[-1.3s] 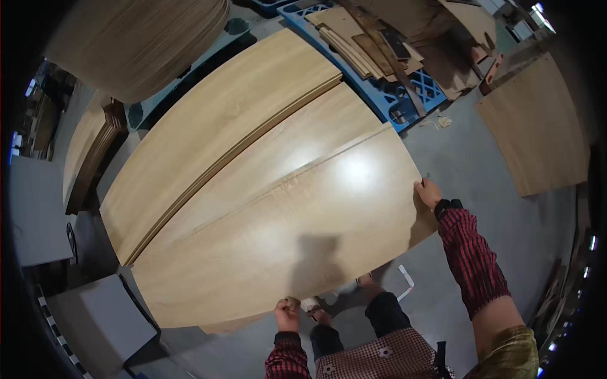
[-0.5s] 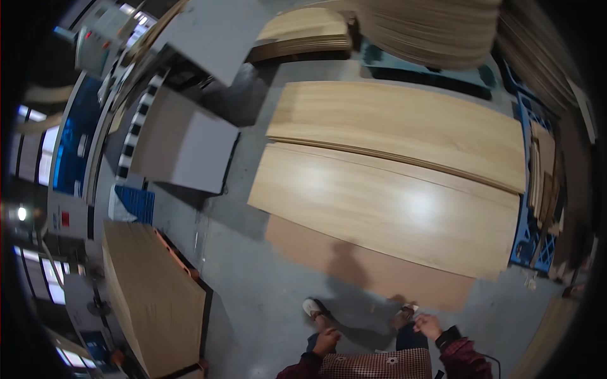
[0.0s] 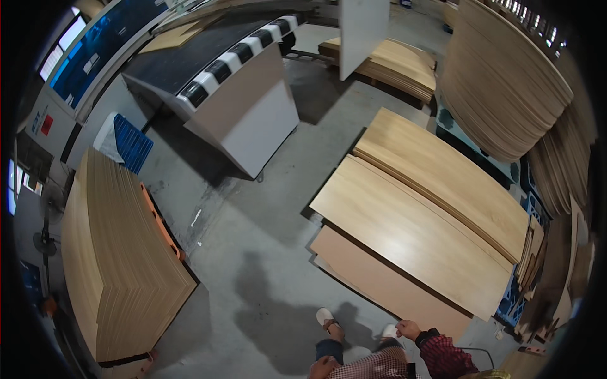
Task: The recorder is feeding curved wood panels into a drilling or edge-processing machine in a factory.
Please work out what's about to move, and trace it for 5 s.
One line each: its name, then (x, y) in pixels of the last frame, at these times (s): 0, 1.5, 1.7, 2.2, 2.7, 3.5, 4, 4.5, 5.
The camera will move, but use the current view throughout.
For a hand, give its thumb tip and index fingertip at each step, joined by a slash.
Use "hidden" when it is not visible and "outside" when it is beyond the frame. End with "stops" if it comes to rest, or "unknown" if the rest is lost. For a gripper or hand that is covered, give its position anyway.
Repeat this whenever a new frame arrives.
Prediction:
light oak grooved wood panel: (403, 232) (384, 208) (385, 210) (388, 214) (415, 257) stops
left hand: (334, 359)/(333, 355) (250, 282)/(247, 270) (249, 273)/(247, 262) (247, 272)/(244, 262) (247, 278)/(244, 268) (191, 296)/(197, 298) (132, 210)/(136, 208) (113, 184)/(116, 183) (107, 130)/(111, 131)
right hand: (399, 323)/(397, 326) (329, 175)/(339, 168) (335, 168)/(346, 163) (340, 171)/(346, 163) (326, 182)/(336, 173) (267, 253)/(270, 251) (116, 188)/(117, 190) (98, 112)/(99, 110) (142, 62)/(144, 56)

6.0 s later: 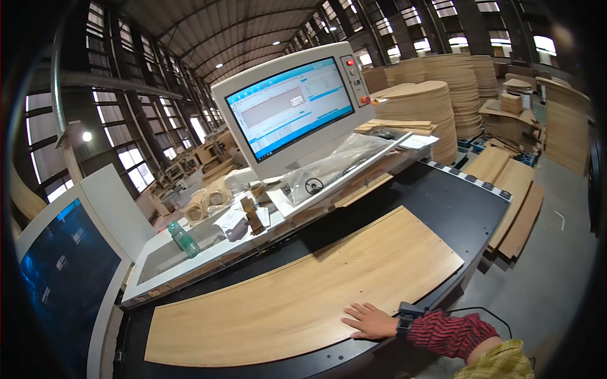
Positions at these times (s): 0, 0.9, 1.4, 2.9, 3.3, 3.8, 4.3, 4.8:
light oak panel with drilled holes: (313, 298) (355, 353) (345, 365) hidden hidden hidden hidden hidden
right hand: (352, 335)/(345, 318) (351, 300)/(354, 291) (352, 308)/(363, 305) unknown

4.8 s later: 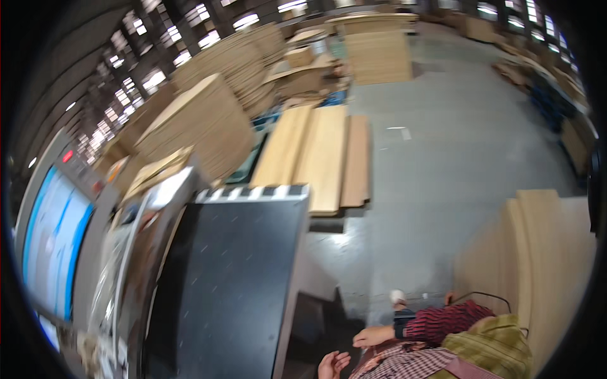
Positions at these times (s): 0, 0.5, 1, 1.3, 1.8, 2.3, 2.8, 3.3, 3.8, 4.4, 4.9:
light oak grooved wood panel: (324, 153) (324, 153) (324, 153) (324, 153) (324, 153) (304, 165) (301, 148) (279, 119) (279, 151) (234, 155) (230, 176)
left hand: (333, 355)/(339, 353) (351, 257)/(356, 258) (353, 211)/(359, 214) (336, 199)/(341, 200) (345, 232)/(350, 234) (348, 217)/(355, 217) (338, 208)/(340, 212) (317, 178)/(316, 182) (284, 187)/(284, 188) (249, 239)/(248, 243) (227, 300)/(228, 300)
right hand: (354, 346)/(360, 347) (380, 273)/(382, 275) (378, 220)/(380, 226) (370, 209)/(372, 214) (338, 209)/(341, 213) (336, 204)/(337, 208) (336, 185)/(336, 190) (332, 165)/(335, 171) (341, 157)/(337, 164) (331, 180)/(333, 183) (340, 176)/(343, 178)

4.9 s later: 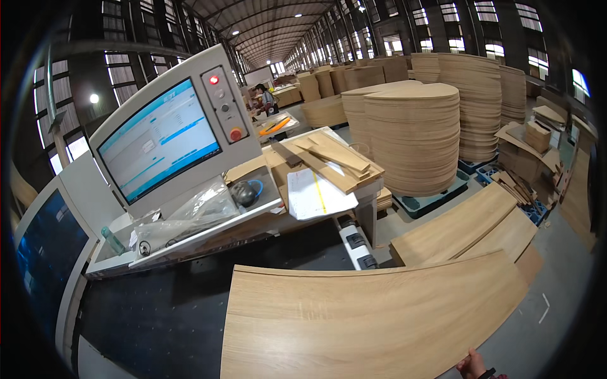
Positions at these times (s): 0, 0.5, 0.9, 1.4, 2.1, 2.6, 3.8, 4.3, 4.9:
light oak grooved wood panel: (379, 322) (268, 378) (223, 370) (149, 343) (129, 328) (121, 316) (113, 297) stops
left hand: outside outside outside outside/(151, 373) (131, 359)/(125, 350) (120, 344)/(117, 336) (108, 316)/(105, 310) stops
right hand: (469, 351)/(467, 356) outside outside outside (165, 368)/(163, 353) (146, 354)/(142, 340) (127, 323)/(127, 312) stops

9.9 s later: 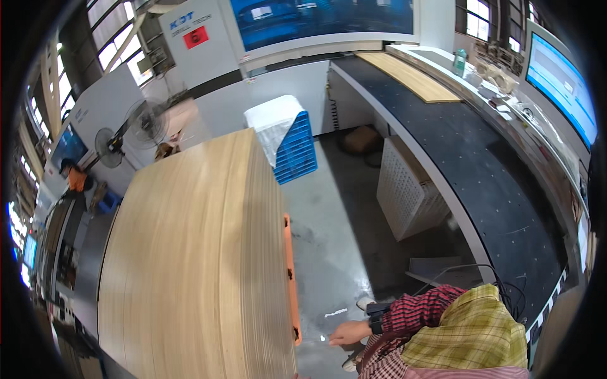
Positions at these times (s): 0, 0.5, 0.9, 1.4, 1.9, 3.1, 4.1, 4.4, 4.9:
light oak panel with drilled holes: (194, 256) (194, 256) (194, 256) (194, 256) (194, 256) (207, 299) (164, 375) outside outside
left hand: outside/(299, 376) (324, 373)/(320, 370) outside outside unknown
right hand: (331, 345)/(338, 343) (343, 324)/(347, 326) outside unknown

